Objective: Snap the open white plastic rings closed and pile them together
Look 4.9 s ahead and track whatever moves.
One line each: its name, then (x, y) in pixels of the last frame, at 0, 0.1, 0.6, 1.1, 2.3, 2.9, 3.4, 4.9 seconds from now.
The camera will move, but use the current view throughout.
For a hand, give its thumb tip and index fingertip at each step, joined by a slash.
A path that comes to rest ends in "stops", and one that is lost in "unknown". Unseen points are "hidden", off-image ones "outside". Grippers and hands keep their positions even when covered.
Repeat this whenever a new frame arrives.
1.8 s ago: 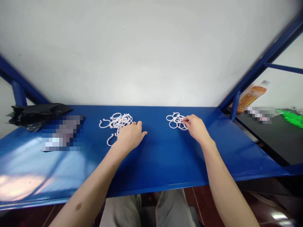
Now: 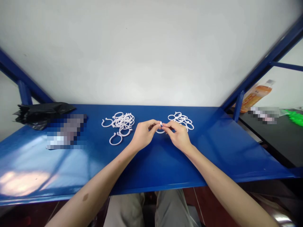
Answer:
white plastic ring: (160, 128) (160, 129) (184, 124) hidden hidden hidden hidden hidden
white plastic ring: hidden hidden hidden hidden (159, 128) (190, 123) stops
white plastic ring: hidden hidden hidden (134, 128) (134, 128) (141, 127) (147, 127) (159, 131)
left hand: (160, 124)/(162, 126) (160, 126)/(162, 127) (132, 122)/(136, 120) (128, 122)/(133, 118) (160, 127)/(161, 126) (147, 125)/(146, 124) (146, 126)/(153, 124) (156, 130)/(159, 132)
right hand: (163, 127)/(162, 128) (163, 129)/(161, 130) (183, 117)/(181, 117) (181, 118)/(179, 118) (163, 128)/(159, 130) (193, 121)/(193, 121) (191, 117)/(191, 119) (161, 131)/(159, 134)

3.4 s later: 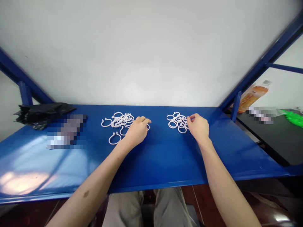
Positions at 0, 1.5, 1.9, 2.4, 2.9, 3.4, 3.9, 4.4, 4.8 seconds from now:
white plastic ring: (146, 127) (158, 130) (175, 121) hidden hidden hidden hidden hidden hidden
white plastic ring: hidden hidden hidden hidden (151, 125) (153, 126) (161, 128) (161, 131) (185, 118)
left hand: (145, 125)/(152, 124) (155, 129)/(157, 131) (148, 120)/(147, 117) (136, 118)/(135, 119) (154, 119)/(155, 121) (157, 122)/(155, 123) (158, 123)/(159, 122) (157, 126)/(158, 127) (138, 123)/(138, 121)
right hand: (189, 117)/(190, 119) (160, 131)/(158, 134) (175, 117)/(172, 117) (183, 116)/(182, 114) (161, 127)/(160, 126) (157, 129)/(159, 127) (164, 123)/(162, 122) (161, 127)/(160, 129) (185, 113)/(184, 115)

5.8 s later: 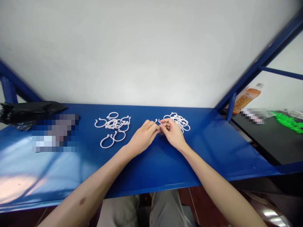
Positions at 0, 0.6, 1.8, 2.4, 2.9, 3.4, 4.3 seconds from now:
white plastic ring: (158, 124) (156, 129) (185, 121) hidden hidden hidden hidden
white plastic ring: (125, 120) (125, 120) hidden (146, 124) (155, 127) (155, 130) (182, 120)
left hand: (157, 131)/(158, 133) (153, 127)/(154, 130) (139, 123)/(141, 118) (151, 124)/(153, 122) (154, 122)/(155, 122) (155, 127)/(154, 128) (137, 126)/(136, 123)
right hand: (159, 125)/(160, 123) (157, 128)/(156, 129) (186, 118)/(185, 119) (174, 117)/(172, 117) (158, 127)/(157, 125) (157, 130)/(154, 131) (183, 117)/(181, 118)

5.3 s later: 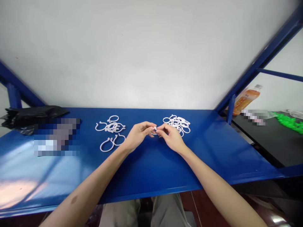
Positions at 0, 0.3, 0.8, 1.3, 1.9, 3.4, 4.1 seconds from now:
white plastic ring: (154, 131) (155, 131) (157, 130) (185, 126) (184, 126) hidden hidden
white plastic ring: hidden hidden hidden hidden hidden (151, 129) (158, 132)
left hand: (156, 127)/(156, 127) (156, 128)/(157, 128) (155, 127)/(160, 125) (131, 126)/(131, 124) (133, 125)/(139, 122) (147, 126)/(146, 129) (150, 132)/(152, 132)
right hand: (157, 130)/(157, 132) (158, 131)/(157, 134) (158, 129)/(157, 131) (186, 123)/(184, 124) (185, 125)/(182, 126) (158, 131)/(158, 127) (161, 130)/(159, 131)

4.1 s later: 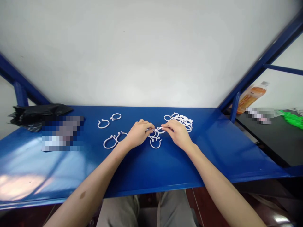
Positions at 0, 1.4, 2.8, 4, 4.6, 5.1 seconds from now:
white plastic ring: (160, 130) (185, 121) hidden hidden hidden hidden
white plastic ring: hidden hidden (154, 134) (161, 142) (157, 147) (154, 146)
white plastic ring: hidden hidden (152, 124) (149, 141) stops
left hand: (152, 130)/(154, 130) (146, 129)/(152, 129) (149, 122)/(150, 121) (138, 136)/(141, 132) (153, 149)/(152, 147) (152, 144)/(153, 143)
right hand: (163, 127)/(161, 128) (188, 117)/(186, 118) (152, 131)/(154, 126) (164, 140)/(162, 136) (161, 146)/(158, 144) (159, 147)/(160, 146)

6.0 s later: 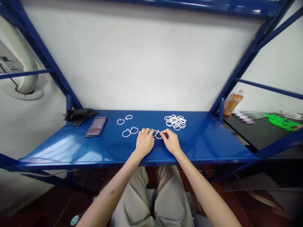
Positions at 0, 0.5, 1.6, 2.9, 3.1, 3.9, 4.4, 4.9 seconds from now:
white plastic ring: (159, 135) (184, 125) hidden hidden hidden hidden hidden hidden
white plastic ring: (154, 133) (154, 133) (157, 131) (157, 138) (157, 135) (158, 133) (156, 134) (158, 138)
white plastic ring: hidden hidden (151, 131) (160, 134) (158, 132) (150, 132) hidden hidden
left hand: (151, 136)/(155, 133) (153, 135)/(154, 135) (154, 137)/(158, 136) (148, 135)/(151, 135) (154, 135)/(155, 136) (150, 134)/(152, 131) (154, 135)/(155, 135) (155, 137)/(155, 139)
right hand: (161, 133)/(161, 135) (183, 123)/(183, 124) (161, 134)/(159, 129) (163, 132)/(161, 132) (162, 132)/(160, 132) (162, 131)/(160, 131) (160, 135)/(158, 136) (159, 136)/(159, 140)

